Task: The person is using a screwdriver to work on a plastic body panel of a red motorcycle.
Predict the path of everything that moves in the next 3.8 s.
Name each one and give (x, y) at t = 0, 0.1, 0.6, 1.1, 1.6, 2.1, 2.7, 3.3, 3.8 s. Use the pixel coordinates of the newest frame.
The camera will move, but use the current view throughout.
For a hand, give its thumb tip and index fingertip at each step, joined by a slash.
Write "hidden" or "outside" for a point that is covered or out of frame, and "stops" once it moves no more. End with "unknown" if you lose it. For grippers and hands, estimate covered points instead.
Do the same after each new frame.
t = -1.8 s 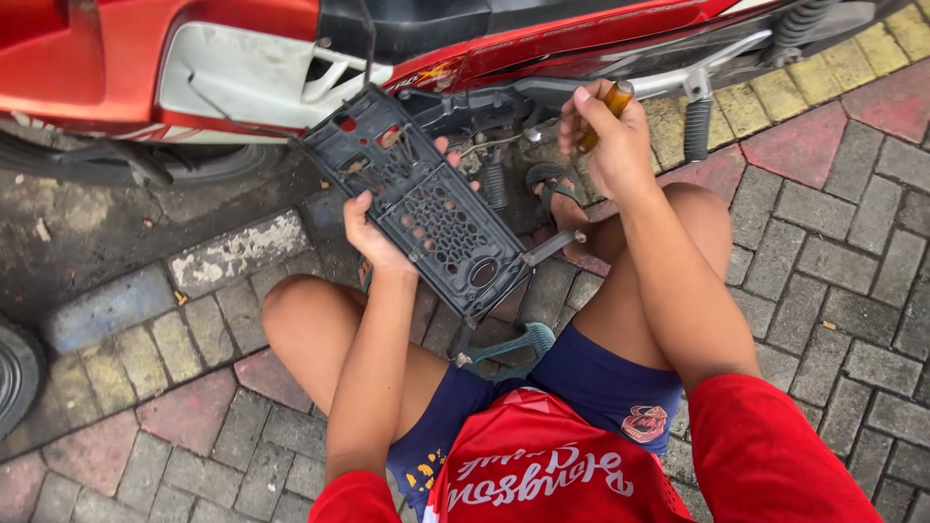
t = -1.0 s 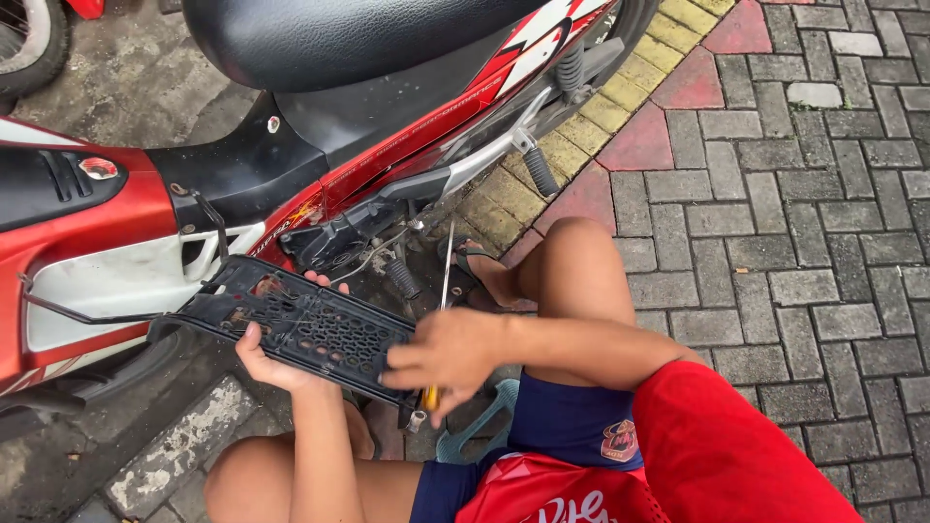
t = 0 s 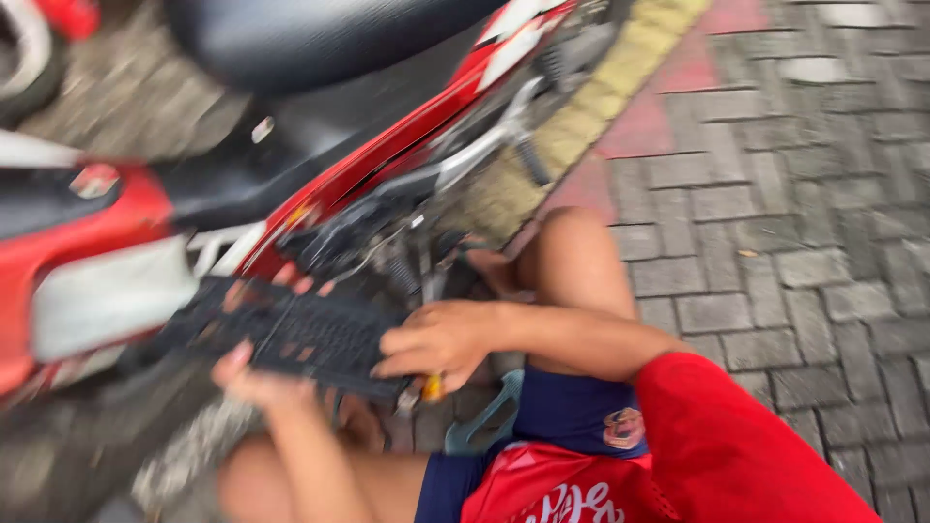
orange-handled screwdriver: (439, 341) (426, 332) (434, 326) (433, 331) (416, 352) (418, 362) (425, 340) (418, 349) (424, 314)
left hand: (240, 349)/(233, 285) (245, 338)/(236, 278) (269, 357)/(231, 281) (276, 375)/(229, 290) (284, 378)/(258, 299) (215, 378)/(255, 285) (230, 351)/(272, 301) (240, 351)/(275, 312) (228, 360)/(263, 321)
right hand: (419, 386)/(374, 374) (428, 381)/(373, 364) (435, 401)/(408, 358) (432, 397)/(418, 366) (402, 422)/(385, 403) (394, 416)/(394, 405) (408, 386)/(400, 381) (387, 403)/(386, 389) (388, 340)/(394, 337)

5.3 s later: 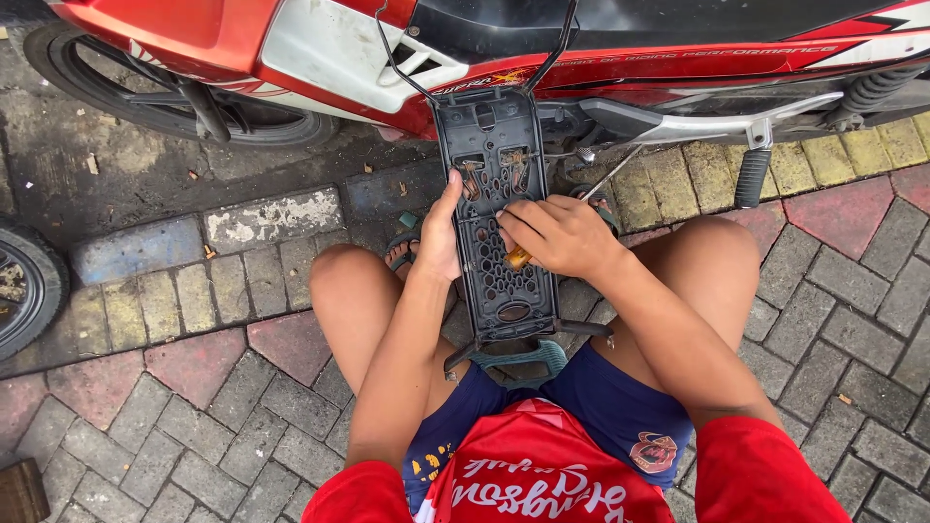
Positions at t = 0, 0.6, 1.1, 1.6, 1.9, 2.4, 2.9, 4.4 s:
black perforated plastic rack panel with metal brackets: (497, 212) (501, 217) (505, 214) (543, 216) (515, 224) (509, 255) (509, 212) (489, 237)
orange-handled screwdriver: (564, 218) (566, 223) (649, 159) (672, 136) (635, 171) (588, 188) (631, 156) (557, 256)
left hand: (458, 172)/(490, 183) (463, 191)/(486, 186) (472, 207)/(495, 200) (475, 200)/(518, 196) (437, 128)/(496, 131) (476, 206)/(490, 214) (456, 250)/(465, 224) (480, 243)/(482, 233)
right hand: (502, 234)/(502, 219) (508, 242)/(506, 229) (621, 129)/(654, 95) (685, 92)/(649, 117) (650, 135)/(605, 152) (562, 154)/(537, 169) (629, 116)/(594, 125) (528, 265)/(539, 265)

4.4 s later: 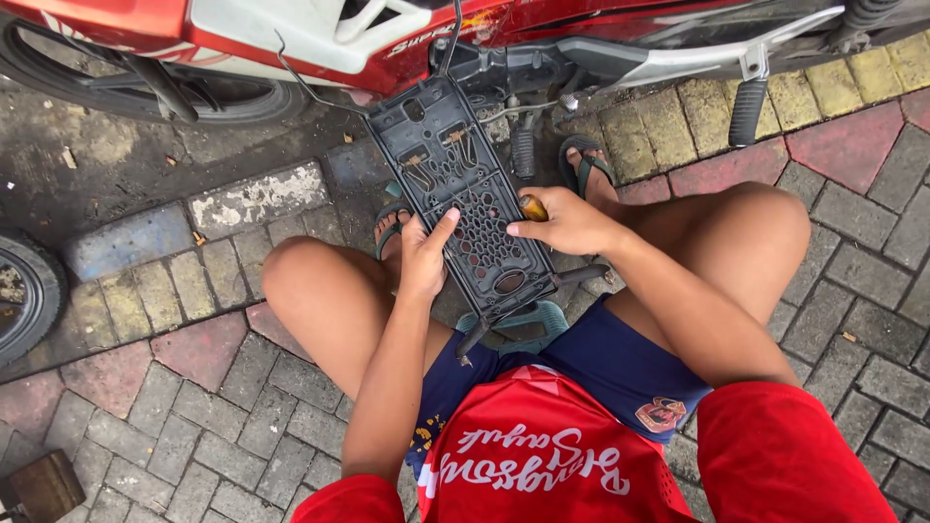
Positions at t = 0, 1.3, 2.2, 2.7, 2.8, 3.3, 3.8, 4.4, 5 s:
black perforated plastic rack panel with metal brackets: (462, 199) (570, 200) (456, 93) (481, 35) (484, 39) (485, 41) (489, 48) stops
orange-handled screwdriver: (536, 214) (654, 160) (660, 135) (632, 147) (629, 149) (624, 158) (641, 157) (433, 176) (402, 151)
left hand: (453, 206)/(455, 196) (485, 218)/(480, 202) (446, 137)/(436, 114) (471, 76)/(458, 51) (478, 77)/(466, 57) (485, 72)/(455, 61) (443, 88)/(412, 60) (441, 185)/(453, 181) (418, 155)/(420, 153)
right hand: (506, 226)/(518, 224) (611, 183)/(605, 170) (649, 73)/(636, 79) (601, 102)/(598, 103) (596, 107)/(595, 107) (582, 126)/(581, 118) (611, 138)/(600, 146) (555, 226)/(562, 211) (549, 253)/(549, 255)

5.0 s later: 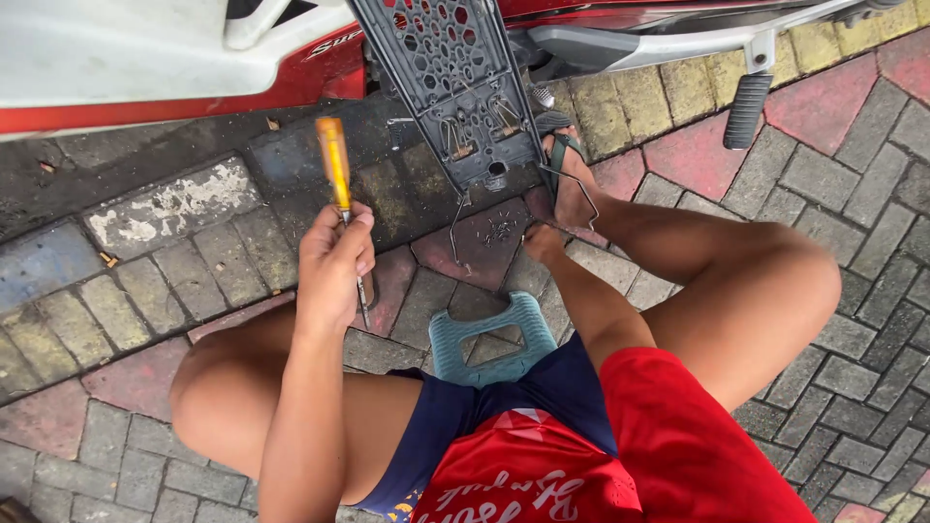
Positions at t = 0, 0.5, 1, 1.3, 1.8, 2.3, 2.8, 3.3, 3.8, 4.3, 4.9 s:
orange-handled screwdriver: (346, 215) (368, 183) stops
left hand: (367, 218)/(370, 212) (389, 184)/(386, 180) stops
right hand: (524, 240)/(524, 240) (518, 228)/(519, 230) (515, 224)/(519, 233) (505, 234)/(507, 246) (503, 232)/(502, 234) (506, 233)/(507, 228) (514, 221)/(519, 220) (522, 219)/(516, 227) (513, 226)/(511, 225) (495, 230)/(495, 223) (499, 232)/(498, 223)

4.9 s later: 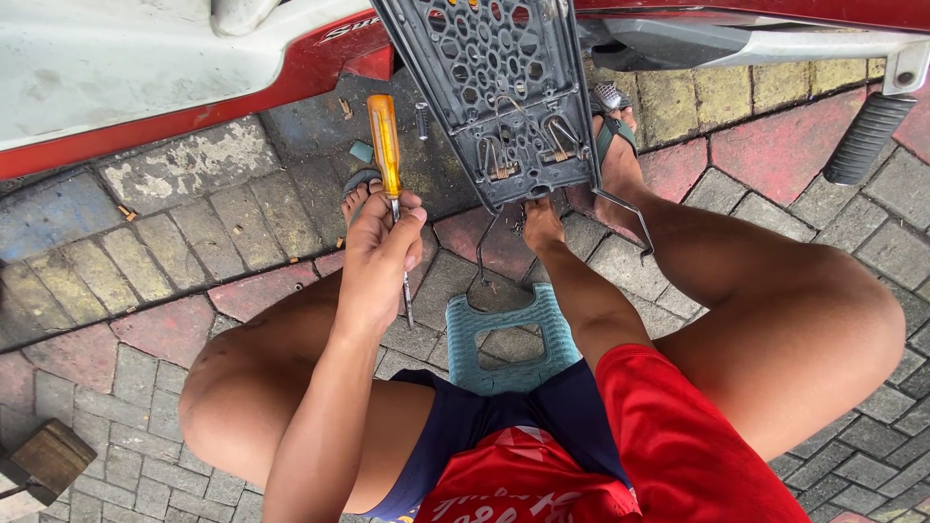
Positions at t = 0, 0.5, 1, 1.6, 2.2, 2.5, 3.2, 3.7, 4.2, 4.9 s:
black perforated plastic rack panel with metal brackets: (503, 83) (503, 83) (503, 83) (503, 83) (472, 112) (467, 94) (474, 84) (479, 88) (489, 89) (491, 84)
orange-handled screwdriver: (394, 206) (396, 204) (394, 187) (328, 149) (313, 127) (319, 82) (333, 55) (330, 42) (338, 24) (355, 8)
small metal screw: hidden hidden hidden (536, 298) outside outside outside outside outside outside
left hand: (419, 211)/(418, 202) (423, 212)/(421, 201) (417, 186)/(418, 195) (343, 123)/(337, 107) (341, 72)/(359, 75) (350, 24)/(357, 11) outside outside outside outside
right hand: (529, 219)/(529, 208) (531, 220)/(531, 212) (530, 200)/(535, 191) (543, 299)/(535, 294) outside outside outside outside outside outside

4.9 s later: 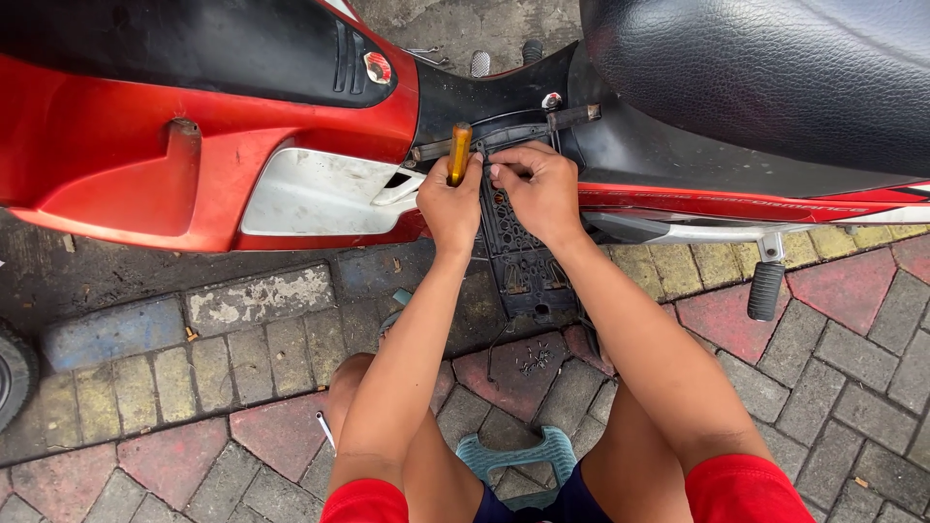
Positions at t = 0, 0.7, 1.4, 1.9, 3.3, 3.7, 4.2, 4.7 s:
small metal screw: (490, 169) (495, 159) (484, 160) (486, 160) (502, 145) (500, 147) (501, 156) (487, 162)
right hand: (501, 163)/(494, 154) (510, 153)/(501, 142) (498, 154)/(489, 147) (500, 154)/(489, 148) (512, 141)/(506, 132) (511, 142)/(506, 132) (511, 146)/(511, 132) (495, 159)/(492, 145)

